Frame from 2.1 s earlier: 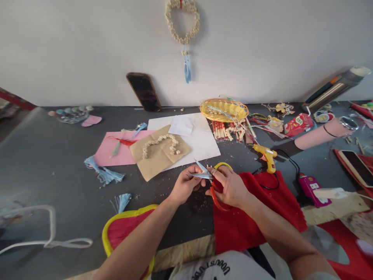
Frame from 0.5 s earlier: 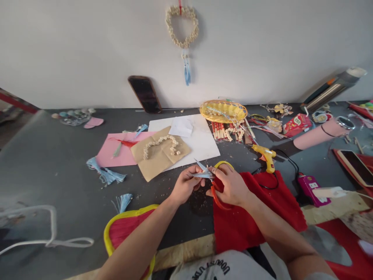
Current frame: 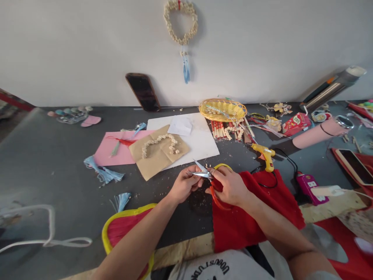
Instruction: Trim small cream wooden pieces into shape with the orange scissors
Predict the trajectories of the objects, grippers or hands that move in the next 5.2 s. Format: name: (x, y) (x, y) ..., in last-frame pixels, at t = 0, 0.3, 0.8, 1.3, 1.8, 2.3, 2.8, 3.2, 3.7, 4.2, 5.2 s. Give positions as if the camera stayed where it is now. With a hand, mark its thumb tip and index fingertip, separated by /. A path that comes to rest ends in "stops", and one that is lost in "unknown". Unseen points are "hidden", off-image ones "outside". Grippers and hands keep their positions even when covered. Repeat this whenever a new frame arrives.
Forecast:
orange and yellow scissors: (213, 178) (213, 178) (213, 179) (213, 178) (213, 179) (213, 178) (212, 180) (213, 178) (218, 168) (225, 160) (215, 173)
small cream wooden piece: hidden hidden hidden hidden hidden hidden hidden hidden (196, 166) (208, 172) (196, 169)
left hand: (204, 175)/(201, 177) (204, 179)/(200, 180) (205, 176)/(201, 178) (206, 180)/(201, 181) (204, 178)/(200, 179) (205, 177)/(201, 178) (204, 175)/(200, 180) (204, 176)/(199, 178) (197, 165)/(195, 170) (208, 176)/(209, 175) (204, 169)/(199, 171)
right hand: (208, 189)/(207, 170) (207, 192)/(206, 170) (209, 189)/(208, 170) (207, 192)/(207, 169) (207, 191)/(206, 169) (207, 190)/(207, 169) (206, 193)/(205, 172) (207, 192)/(206, 167) (214, 178)/(215, 159) (220, 168)/(222, 152) (211, 183)/(211, 164)

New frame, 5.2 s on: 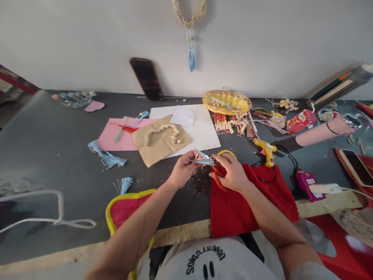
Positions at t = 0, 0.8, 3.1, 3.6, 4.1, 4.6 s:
orange and yellow scissors: (214, 164) (214, 165) (222, 149) stops
small cream wooden piece: (196, 159) (197, 159) (186, 147) (188, 147) (190, 150) (201, 160)
left hand: (204, 159)/(199, 162) (204, 160)/(199, 163) (188, 149)/(187, 150) (188, 149)/(189, 150) (193, 152)/(195, 155) (206, 164)/(204, 169)
right hand: (211, 174)/(211, 156) (208, 175)/(210, 156) (224, 157)/(222, 151) (203, 168)/(204, 166) (206, 166)/(206, 166) (208, 164)/(207, 164)

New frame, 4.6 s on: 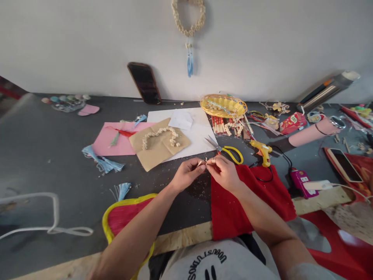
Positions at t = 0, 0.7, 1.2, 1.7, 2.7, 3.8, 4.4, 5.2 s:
orange and yellow scissors: (223, 151) (222, 150) (221, 151) (213, 160) (212, 166) (211, 166) (220, 150) (219, 150)
small cream wooden piece: (202, 163) (193, 159) (192, 160) (189, 158) (189, 158) (188, 158) (189, 158) (186, 152)
left hand: (207, 166)/(204, 171) (201, 160)/(199, 166) (200, 161)/(201, 165) (198, 159)/(195, 164) (198, 161)/(194, 164) (198, 162)/(194, 164) (198, 159)/(197, 162) (190, 153)/(189, 159)
right hand: (208, 166)/(207, 166) (216, 164)/(217, 154) (224, 160)/(225, 148) (213, 172)/(212, 151) (213, 176)/(208, 159) (212, 175)/(207, 158) (221, 159)/(219, 146) (217, 157)/(211, 153)

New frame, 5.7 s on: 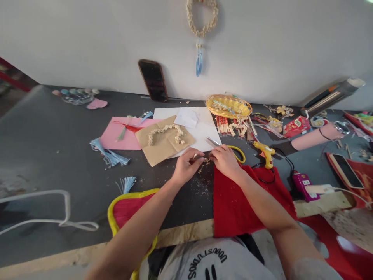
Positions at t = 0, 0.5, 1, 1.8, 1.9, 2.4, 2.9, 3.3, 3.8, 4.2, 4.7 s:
orange and yellow scissors: (224, 149) (224, 149) (224, 150) (222, 149) (217, 156) (213, 161) (225, 149) stops
small cream wooden piece: (197, 156) (204, 161) (193, 155) (192, 151) (191, 150) (192, 154) (194, 159) (196, 156) (199, 151) (195, 147) (206, 156)
left hand: (204, 159)/(204, 156) (208, 162)/(207, 163) (201, 155)/(199, 159) (198, 152)/(196, 155) (198, 153)/(196, 155) (199, 156)/(195, 158) (204, 159)/(203, 160) (204, 163)/(207, 161) (199, 152)/(201, 151) (196, 150)/(198, 147) (208, 157)/(206, 158)
right hand: (211, 156)/(210, 158) (210, 160)/(208, 163) (228, 158)/(226, 152) (222, 162)/(223, 143) (219, 167)/(216, 149) (216, 172)/(211, 154) (224, 160)/(224, 144) (227, 156)/(226, 144) (224, 155)/(220, 149) (209, 165)/(203, 165) (211, 161)/(210, 162)

